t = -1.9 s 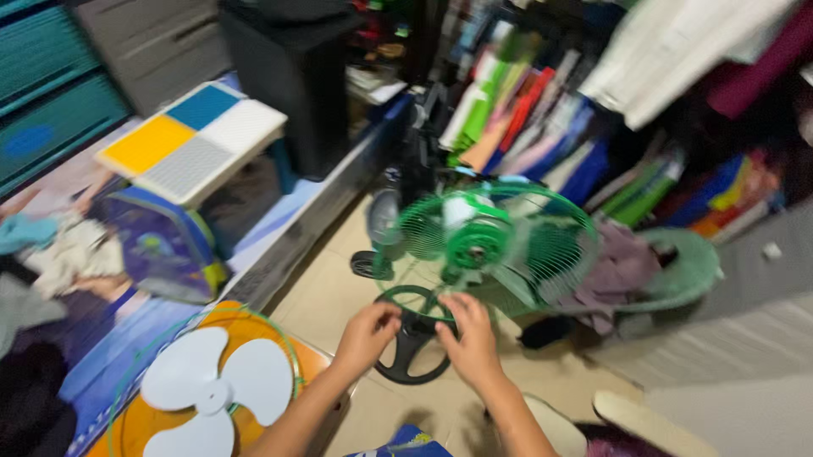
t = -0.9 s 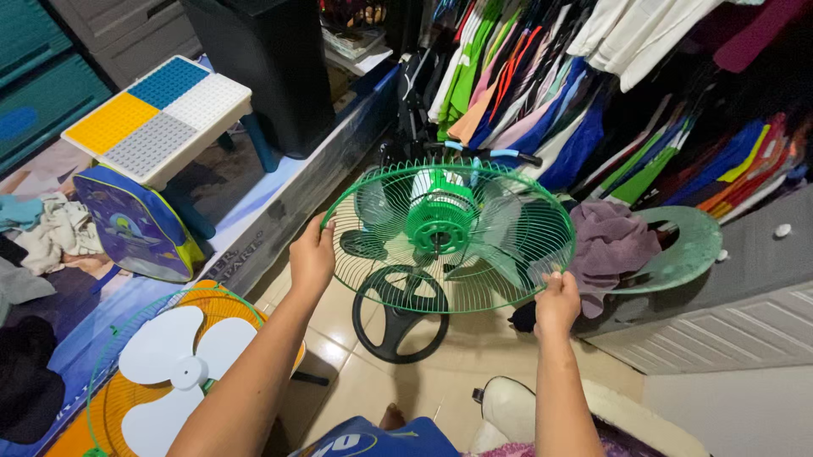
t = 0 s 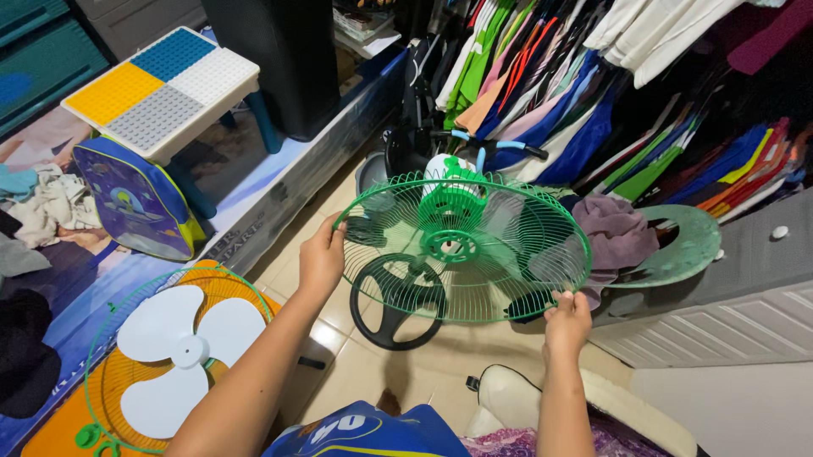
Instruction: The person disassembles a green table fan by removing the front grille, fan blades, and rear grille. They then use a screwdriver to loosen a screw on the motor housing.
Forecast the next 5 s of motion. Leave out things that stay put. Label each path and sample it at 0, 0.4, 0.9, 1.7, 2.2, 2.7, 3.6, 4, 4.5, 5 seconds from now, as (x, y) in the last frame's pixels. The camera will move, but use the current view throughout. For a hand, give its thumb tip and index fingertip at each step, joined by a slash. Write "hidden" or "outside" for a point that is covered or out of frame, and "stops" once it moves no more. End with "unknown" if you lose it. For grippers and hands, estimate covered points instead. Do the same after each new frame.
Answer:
green wire rear fan grille: (453, 246) (415, 263) (217, 331) (208, 361) (191, 362) (195, 353) stops
black power cord: hidden hidden hidden hidden hidden (369, 254) (438, 244) (427, 257) (539, 312) (464, 166)
left hand: (343, 225)/(342, 213) (295, 248)/(295, 238) (77, 397)/(83, 399) (116, 428)/(120, 428) (128, 417)/(93, 415) (265, 351)/(267, 336) (420, 249)/(405, 217) (399, 266)/(400, 259) (357, 238)/(360, 227) (394, 176)/(398, 167)
right hand: (567, 294)/(562, 290) (539, 288)/(536, 283) (309, 270)/(317, 257) (251, 303)/(262, 285) (240, 324)/(235, 304) (329, 319)/(329, 295) (465, 239)/(470, 238) (460, 267)/(462, 265) (561, 242)/(562, 242) (542, 219)/(541, 219)

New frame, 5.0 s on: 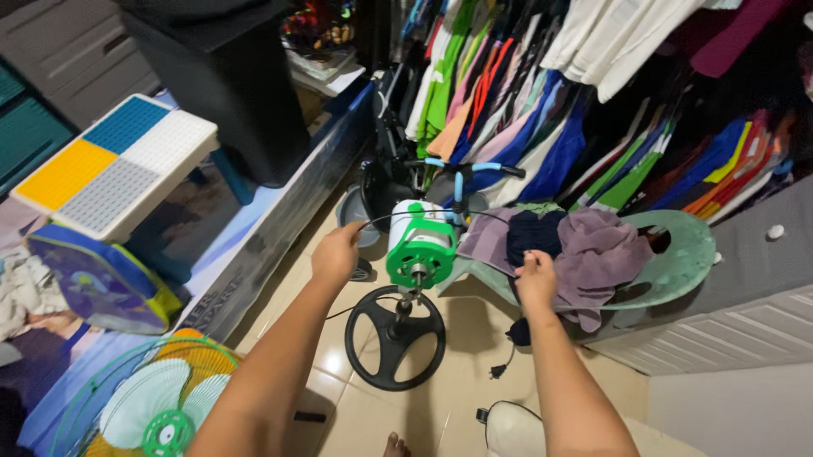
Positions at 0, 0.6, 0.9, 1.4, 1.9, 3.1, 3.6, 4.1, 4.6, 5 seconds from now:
black power cord: (432, 216) (414, 244) stops
left hand: (358, 235)/(362, 224) (355, 346)/(356, 332) (350, 435)/(357, 429) outside outside outside outside outside outside outside
right hand: (527, 256)/(527, 255) (494, 384)/(498, 365) outside outside outside outside outside outside outside outside

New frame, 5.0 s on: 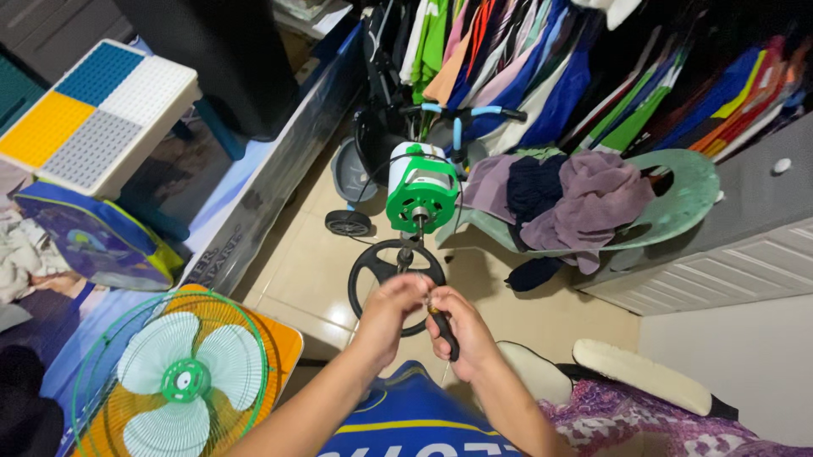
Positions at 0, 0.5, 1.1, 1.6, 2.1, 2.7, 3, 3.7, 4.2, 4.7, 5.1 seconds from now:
black and yellow screwdriver: (440, 321) (438, 316) (449, 267) (440, 234) (442, 237) (440, 241) stops
left hand: (420, 284)/(428, 284) (428, 280)/(436, 284) (422, 257)/(416, 244) (406, 187)/(405, 156) (404, 187)/(410, 156) stops
right hand: (437, 298)/(431, 300) (441, 292)/(438, 300) (451, 274)/(452, 267) (444, 234)/(442, 235) (450, 235)/(446, 236) (446, 237)/(443, 237) stops

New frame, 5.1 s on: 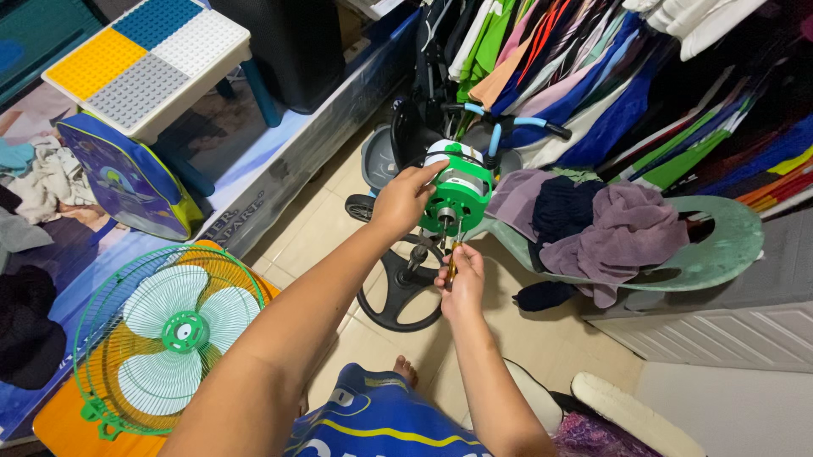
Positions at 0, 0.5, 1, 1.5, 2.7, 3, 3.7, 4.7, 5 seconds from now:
left hand: (432, 192)/(445, 162) (434, 192)/(445, 163) (444, 198)/(466, 172) (439, 196)/(462, 173) (446, 266)/(448, 268) (455, 277)/(449, 264) (436, 273)/(440, 269) (438, 270)/(434, 268) (443, 275)/(433, 267)
right hand: (460, 248)/(458, 247) (464, 245)/(457, 248) (466, 244)/(455, 251) (460, 248)/(465, 252) (450, 256)/(470, 245) (451, 253)/(465, 250) (450, 250)/(453, 249) (446, 248)/(449, 241) (443, 247)/(449, 241)

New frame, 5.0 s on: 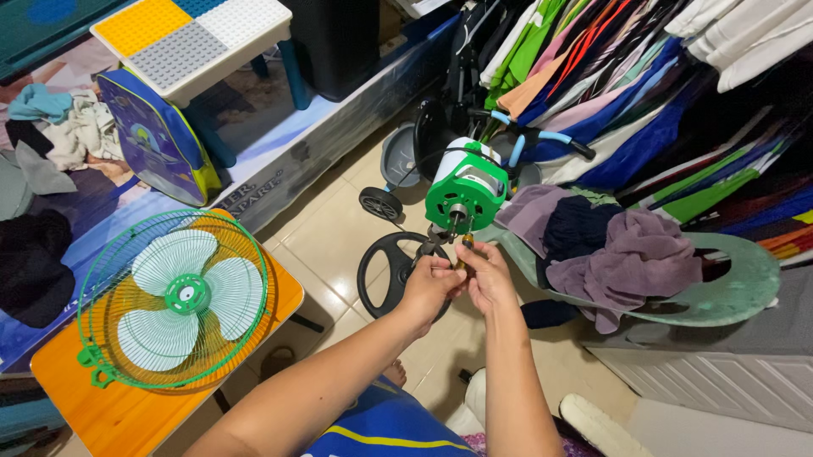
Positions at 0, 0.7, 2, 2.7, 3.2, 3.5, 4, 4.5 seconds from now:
left hand: (459, 273)/(450, 264) (445, 267)/(451, 266) (457, 267)/(447, 263) (452, 269)/(445, 264) (457, 273)/(452, 265) (448, 266)/(453, 267) (443, 265)/(451, 265) (453, 268)/(451, 264)
right hand: (462, 246)/(468, 241) (466, 244)/(464, 240) (473, 222)/(464, 227) (470, 230)/(462, 233) (467, 236)/(459, 238) (466, 248)/(455, 251) stops

